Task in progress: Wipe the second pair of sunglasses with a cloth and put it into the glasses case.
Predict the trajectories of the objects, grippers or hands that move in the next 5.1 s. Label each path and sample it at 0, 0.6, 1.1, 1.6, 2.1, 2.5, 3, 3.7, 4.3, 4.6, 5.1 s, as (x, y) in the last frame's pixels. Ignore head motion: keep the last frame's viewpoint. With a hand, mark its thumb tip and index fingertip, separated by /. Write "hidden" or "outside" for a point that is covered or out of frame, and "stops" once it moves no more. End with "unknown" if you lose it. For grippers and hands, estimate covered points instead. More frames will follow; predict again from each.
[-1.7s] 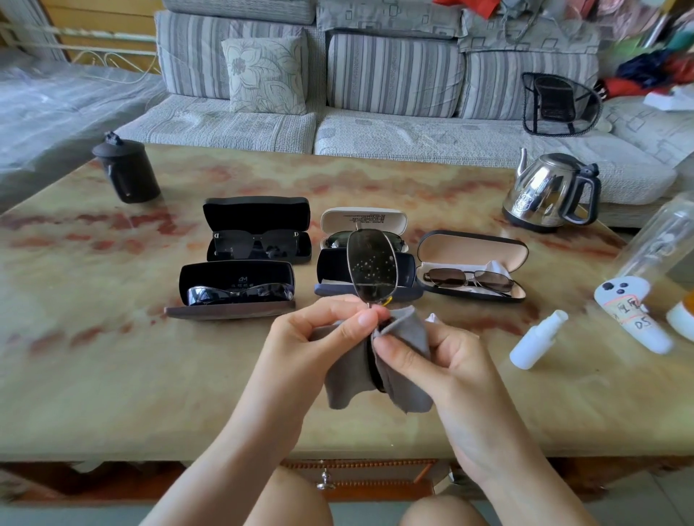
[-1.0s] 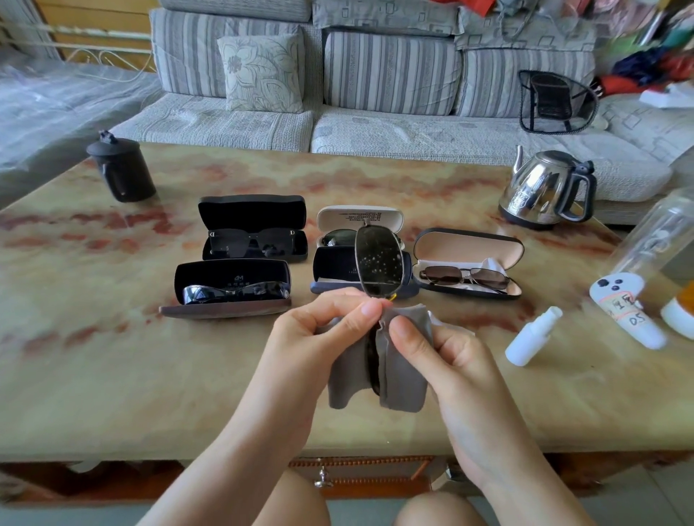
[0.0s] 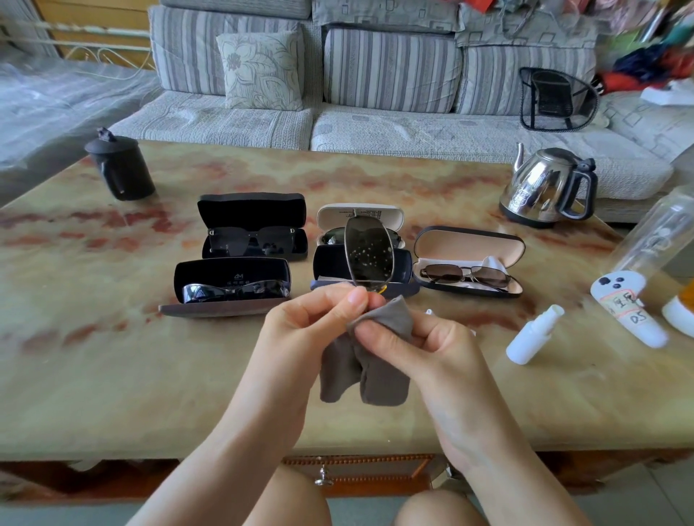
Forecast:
metal-framed sunglasses with dark green lenses: (371, 289) (372, 291) (364, 291) (374, 300) (385, 326) (396, 332) (417, 340) (406, 326) (417, 327) (417, 316) (415, 334)
gray cleaning cloth: (369, 358) (380, 352) (381, 375) (381, 389) (438, 326) (400, 312) (419, 309) (401, 315) (407, 319) (420, 307) (421, 316)
left hand: (366, 295)/(388, 310) (370, 296)/(386, 322) (355, 292)/(379, 298) (365, 293)/(388, 306) (382, 315)/(398, 341) (407, 336)/(407, 357) (405, 353)/(367, 296) (414, 325)/(387, 342) (355, 315)/(376, 277) (378, 315)/(372, 303) (421, 335)/(420, 339)
right hand: (363, 332)/(347, 324) (380, 318)/(361, 329) (385, 337)/(381, 400) (363, 406)/(373, 399) (459, 305)/(413, 319) (385, 329)/(384, 333) (389, 313)/(392, 291) (411, 317)/(392, 305) (417, 301)/(406, 299) (433, 300)/(411, 291) (398, 331)/(396, 306)

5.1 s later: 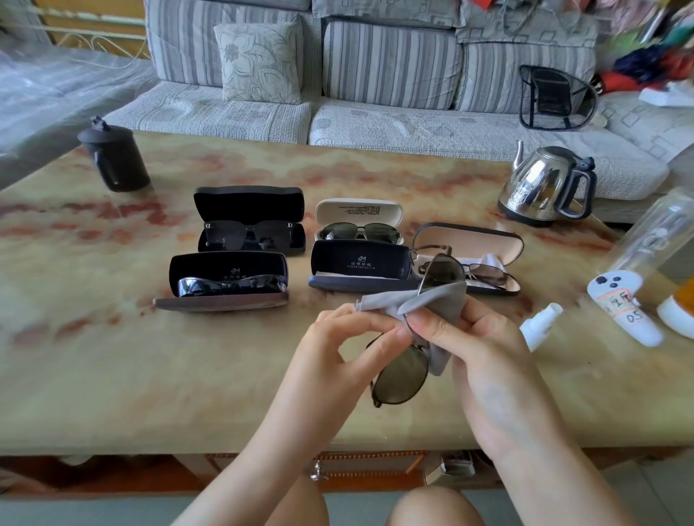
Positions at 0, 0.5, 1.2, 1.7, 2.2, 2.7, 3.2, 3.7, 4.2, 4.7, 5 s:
metal-framed sunglasses with dark green lenses: (415, 331) (402, 323) (399, 338) (390, 329) (389, 323) (388, 325) (380, 312) (380, 287) (370, 278) (363, 255) (371, 246)
gray cleaning cloth: (422, 312) (407, 280) (418, 312) (411, 287) (412, 298) (422, 291) (407, 279) (392, 272) (397, 290) (401, 277) (406, 278)
left hand: (422, 331)/(420, 336) (401, 322)/(401, 329) (401, 341)/(401, 344) (393, 326)/(392, 334) (389, 326)/(389, 332) (391, 321)/(389, 327) (379, 304)/(380, 314) (376, 271)/(380, 295) (362, 274)/(367, 284) (361, 243)/(360, 251) (379, 287)/(369, 239)
right hand: (398, 327)/(396, 302) (427, 281)/(414, 271) (403, 305)/(398, 286) (424, 251)/(408, 266) (396, 295)/(390, 279) (421, 250)/(408, 267) (434, 251)/(415, 255) (410, 257)/(385, 255) (379, 278)/(382, 254) (405, 249)/(392, 243) (415, 251)/(404, 242)

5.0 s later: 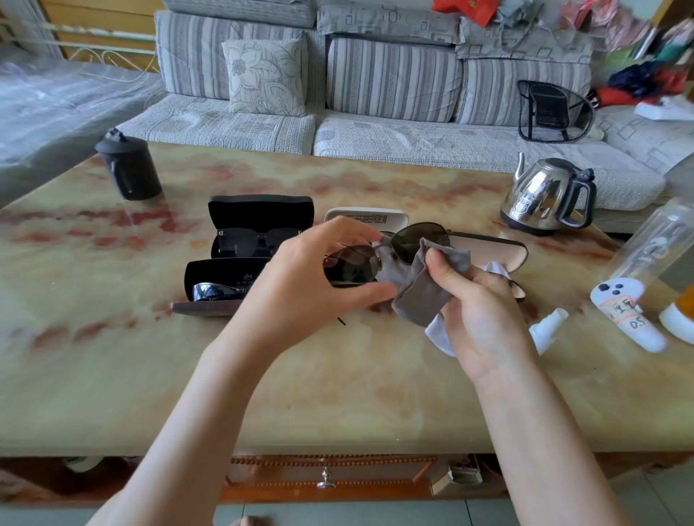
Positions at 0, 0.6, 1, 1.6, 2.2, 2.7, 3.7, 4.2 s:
metal-framed sunglasses with dark green lenses: (386, 252) (392, 263) (380, 261) (385, 285) (394, 303) (387, 298) (389, 304) (393, 299)
gray cleaning cloth: (420, 282) (429, 289) (428, 307) (392, 303) (411, 331) (407, 329) (413, 328) (419, 324)
left hand: (395, 290)/(384, 245) (397, 290)/(387, 242) (368, 285)/(361, 245) (372, 303)/(375, 262) (381, 316)/(393, 281) (380, 308)/(387, 276) (386, 313)/(393, 283) (380, 312)/(386, 275)
right hand: (428, 256)/(417, 248) (423, 262)/(420, 254) (437, 283)/(419, 276) (389, 290)/(392, 306) (435, 335)/(415, 337) (408, 314)/(406, 322) (397, 313)/(398, 321) (402, 315)/(400, 314)

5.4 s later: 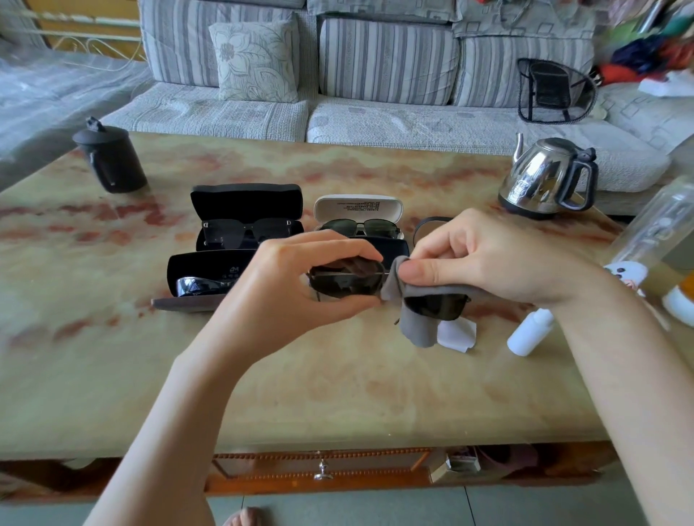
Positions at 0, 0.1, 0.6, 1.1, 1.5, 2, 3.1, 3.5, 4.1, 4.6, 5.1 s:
metal-framed sunglasses with dark green lenses: (389, 282) (385, 279) (374, 264) (389, 286) (385, 279) (373, 262) (377, 281) (377, 274) (383, 283) (375, 271) (361, 257)
gray cleaning cloth: (416, 299) (416, 293) (432, 293) (417, 304) (412, 294) (434, 278) (402, 295) (417, 295) (413, 298) (425, 281) (433, 272)
left hand: (377, 298)/(381, 257) (371, 294)/(376, 254) (363, 284)/(364, 240) (379, 302)/(384, 266) (381, 294)/(381, 255) (362, 276)/(361, 234) (368, 293)/(375, 258) (363, 295)/(368, 251) (372, 301)/(381, 263) (364, 293)/(365, 248) (353, 274)/(352, 231)
right hand: (399, 269)/(414, 299) (405, 265)/(417, 296) (447, 288)/(422, 280) (397, 303)/(401, 298) (390, 271)/(405, 293) (442, 252)/(419, 275) (384, 298)/(386, 283) (416, 312)/(392, 267) (405, 309)/(382, 262) (420, 263)/(398, 242) (447, 271)/(414, 235)

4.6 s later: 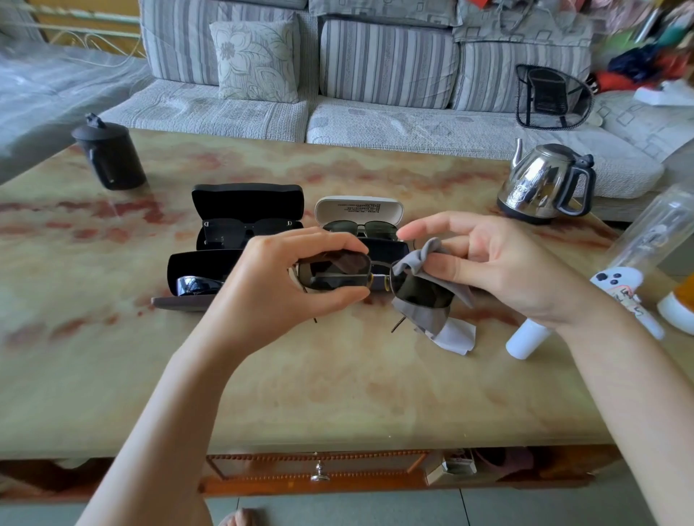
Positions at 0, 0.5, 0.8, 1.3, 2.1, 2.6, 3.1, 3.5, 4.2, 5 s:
metal-framed sunglasses with dark green lenses: (380, 273) (366, 259) (371, 260) (369, 270) (372, 259) (398, 262) (392, 266) (392, 269) (399, 264) (392, 263)
gray cleaning cloth: (428, 284) (437, 275) (443, 276) (443, 260) (401, 319) (388, 314) (387, 316) (389, 322) (390, 313) (391, 322)
left hand: (368, 295)/(369, 250) (358, 276)/(358, 233) (367, 286)/(359, 240) (361, 256)/(374, 290) (366, 255)/(391, 262) (380, 264)/(408, 281) (379, 275)/(400, 273) (383, 274)/(397, 277) (388, 266)/(410, 272) (385, 264)/(405, 276)
right hand: (424, 266)/(402, 244) (452, 274)/(418, 238) (457, 277)/(427, 230) (446, 231)/(414, 219) (419, 290)/(380, 292) (394, 283)/(385, 258) (397, 308)/(401, 248) (388, 301)/(369, 296) (401, 289)/(375, 290) (376, 300)/(375, 291)

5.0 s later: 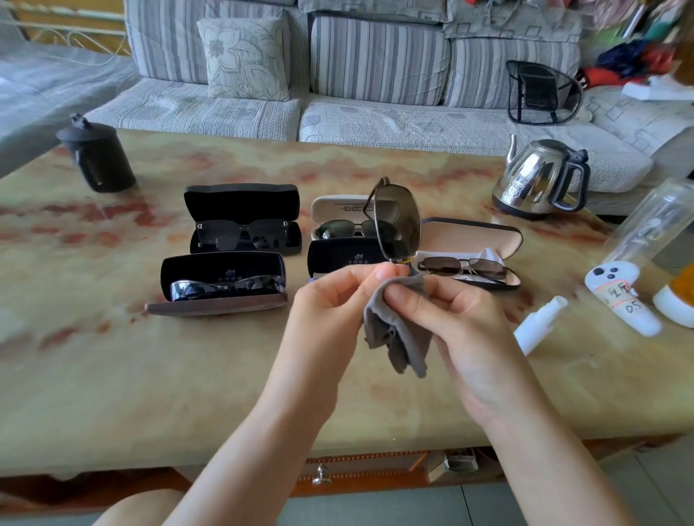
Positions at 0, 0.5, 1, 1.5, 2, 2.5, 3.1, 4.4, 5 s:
metal-framed sunglasses with dark green lenses: (395, 265) (391, 263) (364, 253) (366, 258) (335, 253) (336, 272) (335, 262) (355, 266) (350, 265)
gray cleaning cloth: (396, 325) (400, 321) (377, 344) (368, 337) (413, 330) (402, 350) stops
pale lavender cleaning cloth: hidden hidden hidden hidden hidden (428, 327) (425, 296) (383, 290) (395, 308)
left hand: (388, 266)/(408, 277) (393, 268)/(409, 278) (359, 258)/(380, 258) (360, 262)/(377, 266) (337, 247)/(347, 265) (342, 261)/(349, 277) (329, 251)/(345, 266) (347, 259)/(364, 271) (341, 257)/(362, 271)
right hand: (380, 304)/(378, 294) (423, 274)/(389, 301) (381, 333)/(367, 322) (372, 312)/(358, 305) (412, 314)/(399, 313) (409, 296)/(418, 322) (441, 276)/(437, 298) (370, 288)/(376, 275) (394, 258)/(378, 288)

